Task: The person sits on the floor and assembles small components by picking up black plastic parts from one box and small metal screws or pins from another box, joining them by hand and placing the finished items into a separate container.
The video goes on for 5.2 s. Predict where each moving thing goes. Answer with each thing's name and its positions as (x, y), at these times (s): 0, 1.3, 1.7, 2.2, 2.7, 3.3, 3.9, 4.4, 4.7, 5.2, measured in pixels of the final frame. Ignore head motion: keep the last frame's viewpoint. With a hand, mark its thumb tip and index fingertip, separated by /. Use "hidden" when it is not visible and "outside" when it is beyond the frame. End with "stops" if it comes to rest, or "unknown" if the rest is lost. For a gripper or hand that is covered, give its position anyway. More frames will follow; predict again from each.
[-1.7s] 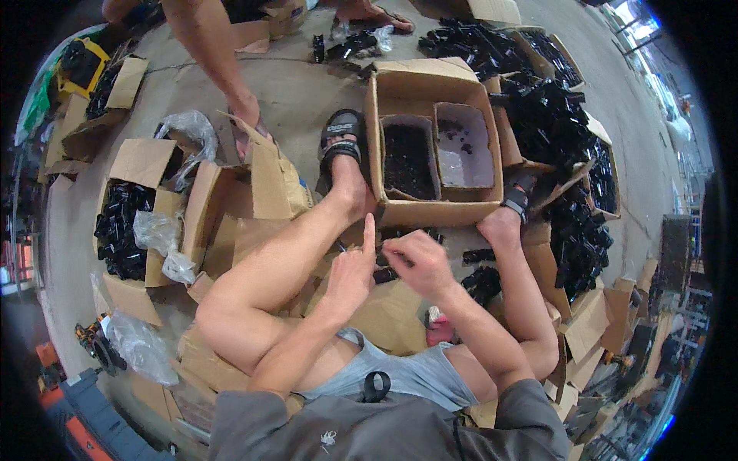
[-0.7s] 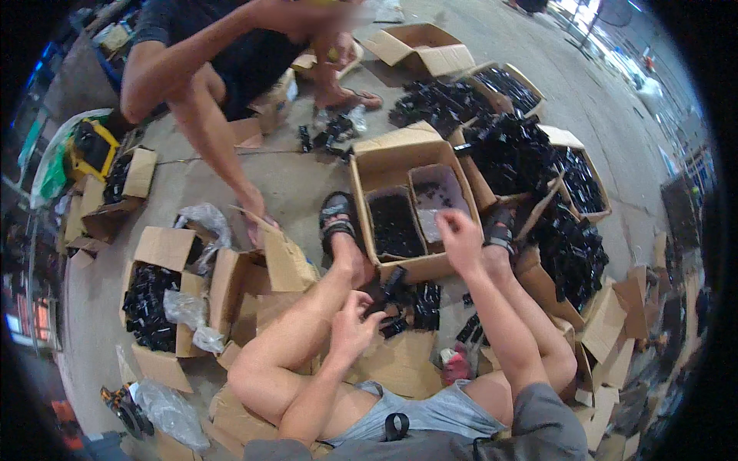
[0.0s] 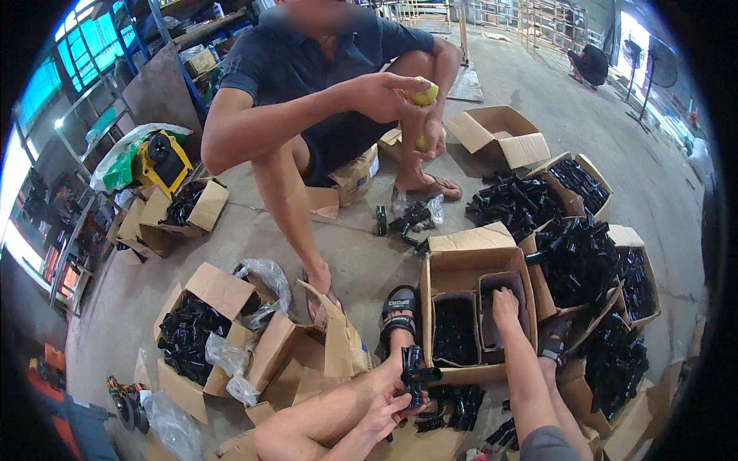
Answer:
black pipe joint assembly: (415, 375) (418, 375) (421, 374) (421, 373) (425, 376) (421, 378) (420, 376) (415, 378) (420, 382) (430, 386)
left hand: (409, 394)/(412, 387) (418, 396)/(407, 384) (422, 396)/(410, 385) (421, 395)/(410, 384) (423, 397)/(410, 386) (422, 401)/(409, 388) (420, 401)/(408, 386) (416, 403)/(406, 386) (421, 406)/(413, 388) (429, 410)/(418, 397)
right hand: (498, 299)/(496, 298) (429, 393)/(432, 387) (431, 390)/(434, 385) (431, 389)/(434, 385) (432, 392)/(433, 387) (430, 396)/(433, 390) (429, 394)/(430, 389) (427, 397)/(426, 391) (429, 401)/(430, 392) (435, 402)/(438, 396)

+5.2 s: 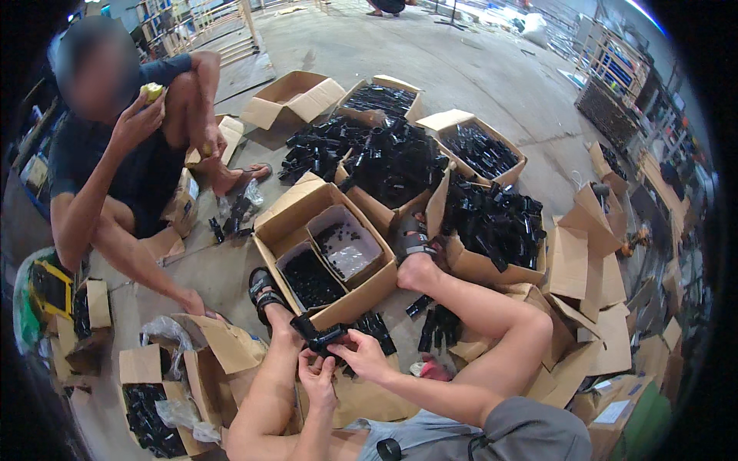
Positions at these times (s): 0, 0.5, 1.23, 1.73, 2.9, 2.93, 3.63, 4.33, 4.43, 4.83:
black pipe joint assembly: (318, 338) (328, 340) (376, 135) hidden hidden hidden hidden hidden hidden hidden
black joint clamp half: (353, 369) (353, 369) (353, 369) (353, 369) (337, 382) (342, 378) (361, 366) (348, 362) (341, 352) (296, 349)
black joint clamp half: hidden hidden hidden hidden (378, 359) (379, 356) (364, 355) (346, 354) (338, 346) (292, 346)
left hand: (332, 357)/(316, 352) (341, 360)/(324, 354) (337, 349)/(325, 338) (331, 363)/(324, 358) (344, 383)/(339, 378) (345, 381)/(343, 375) (355, 368)/(372, 360) (345, 366)/(361, 356) (335, 360)/(350, 349) (300, 352)/(303, 343)
right hand: (331, 348)/(333, 342) (341, 338)/(347, 323) (379, 121)/(374, 134) (411, 289)/(422, 302) (382, 357)/(374, 345) (383, 358)/(375, 345) (370, 351)/(367, 340) (353, 349)/(347, 336) (348, 331)/(341, 316) (319, 291)/(314, 288)

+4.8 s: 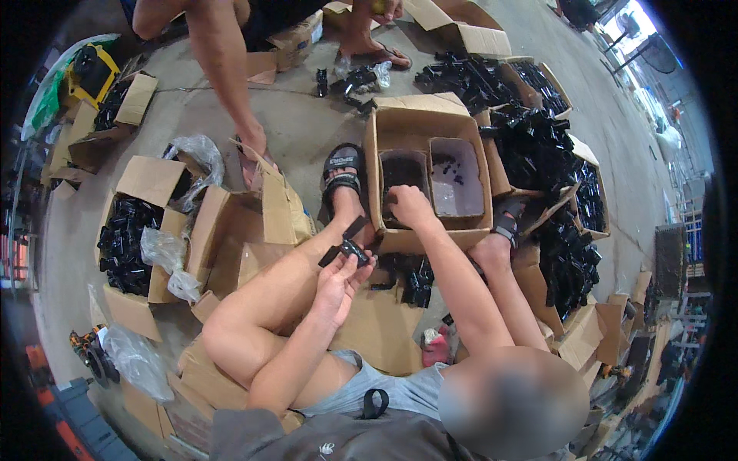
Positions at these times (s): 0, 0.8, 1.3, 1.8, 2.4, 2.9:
black joint clamp half: (349, 250) (356, 247) (364, 249) (373, 254) (373, 259) (361, 257)
black joint clamp half: (349, 244) (358, 242) (365, 243) (375, 248) (376, 253) (363, 253)
small black screw: hidden (395, 198) (387, 245) (384, 249) hidden hidden
left hand: (354, 256)/(361, 248) (362, 256)/(370, 246) (372, 262)/(377, 245) (379, 271)/(380, 254) (379, 275)/(379, 261) (368, 262)/(374, 256)
right hand: (396, 204)/(392, 198) (399, 198)/(398, 190) (397, 247)/(397, 237) (394, 255)/(395, 248) (379, 270)/(386, 259) (383, 253)/(384, 244)

